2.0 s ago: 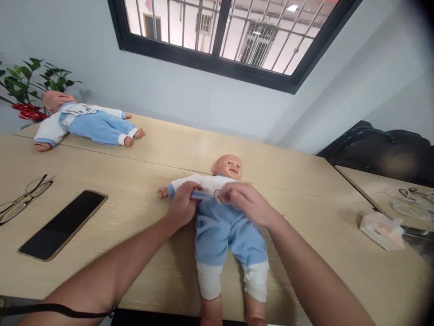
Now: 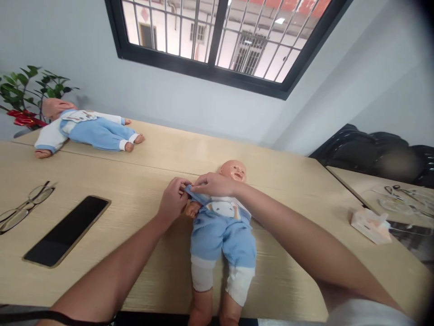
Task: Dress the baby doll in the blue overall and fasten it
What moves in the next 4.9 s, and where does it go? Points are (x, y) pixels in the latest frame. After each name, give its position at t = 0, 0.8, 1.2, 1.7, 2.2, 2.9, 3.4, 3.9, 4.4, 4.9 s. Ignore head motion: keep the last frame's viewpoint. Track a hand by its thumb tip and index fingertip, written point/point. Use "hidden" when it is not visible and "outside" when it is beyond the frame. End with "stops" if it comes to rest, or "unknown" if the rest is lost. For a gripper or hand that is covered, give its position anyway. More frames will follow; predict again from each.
baby doll in white shirt: (224, 214) (224, 213) (223, 212) (223, 210) (225, 214) (226, 211) (232, 218) (232, 217) (233, 217) (239, 219)
blue overall with elephant bib: (223, 235) (222, 234) (222, 235) (223, 232) (224, 234) (225, 234) (227, 241) (237, 245) stops
left hand: (187, 190)/(190, 186) (199, 202)/(189, 193) (197, 212)/(193, 197) (191, 212)/(193, 197) (188, 199)/(189, 197) (190, 199)/(185, 191) (249, 210)/(251, 210) (250, 208)/(253, 208) (243, 204)/(247, 204) (243, 196)/(248, 195)
right hand: (190, 191)/(197, 196) (190, 191)/(205, 193) (189, 181)/(201, 183) (214, 172)/(218, 174) (221, 176)/(225, 188) (265, 217)/(261, 222) (265, 226)/(262, 219) (285, 230)/(292, 225) (294, 211)/(296, 206) (252, 214)/(247, 205)

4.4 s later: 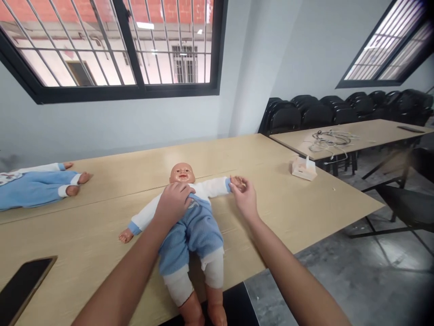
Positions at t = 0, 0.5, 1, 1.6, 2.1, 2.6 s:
left hand: (189, 195)/(193, 194) (185, 189)/(188, 186) (185, 198)/(189, 195) (202, 207)/(196, 200) (203, 210)/(204, 204) (202, 209)/(206, 201)
right hand: (230, 182)/(236, 177) (198, 200)/(190, 194) (199, 192)/(199, 197) (205, 201)/(208, 199) (209, 193)/(212, 199) (208, 188)/(210, 195)

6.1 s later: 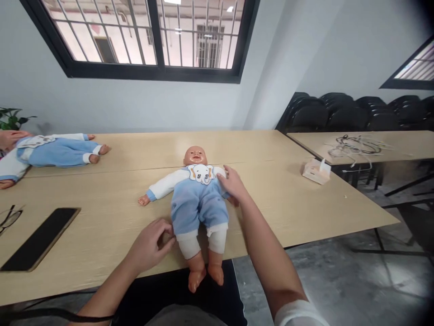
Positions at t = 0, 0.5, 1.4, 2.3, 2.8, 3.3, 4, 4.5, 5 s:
blue overall with elephant bib: (199, 201) (198, 203) (196, 206) (194, 209) (196, 209) (196, 209) (196, 213) (199, 202) (199, 201)
left hand: (174, 235)/(172, 235) (174, 238)/(176, 238) (172, 251)/(174, 249) (196, 285)/(201, 274) (213, 276)/(215, 270) (205, 281)/(202, 270) (181, 242)/(182, 230) (178, 181)/(177, 180) (177, 183)/(174, 182)
right hand: (218, 175)/(220, 167) (195, 277)/(192, 275) (183, 279)/(178, 265) (210, 259)/(208, 247) (221, 251)/(216, 251) (221, 248)/(217, 253) (226, 201)/(222, 194) (219, 180)/(219, 180) (215, 176)/(215, 178)

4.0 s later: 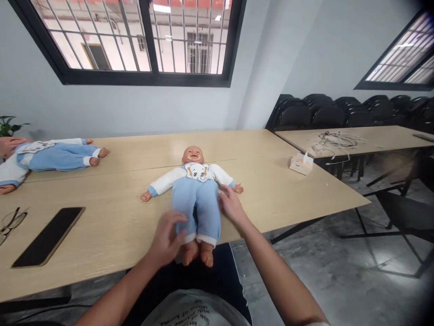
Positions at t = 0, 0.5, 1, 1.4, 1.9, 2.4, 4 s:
baby doll in white shirt: (196, 185) (197, 179) (196, 177) (195, 175) stops
blue overall with elephant bib: (196, 202) (198, 195) (198, 194) stops
left hand: (184, 228)/(185, 218) (178, 177)/(177, 177) (176, 179)/(174, 178) (178, 179)/(179, 180) (182, 183)/(177, 185) (181, 182)/(177, 184) (182, 183)/(182, 178)
right hand: (222, 192)/(218, 187) (215, 175)/(214, 175) (211, 171)/(211, 174) (206, 172)/(206, 177) (207, 173)/(215, 183) (204, 175)/(213, 183) (196, 189)/(190, 185)

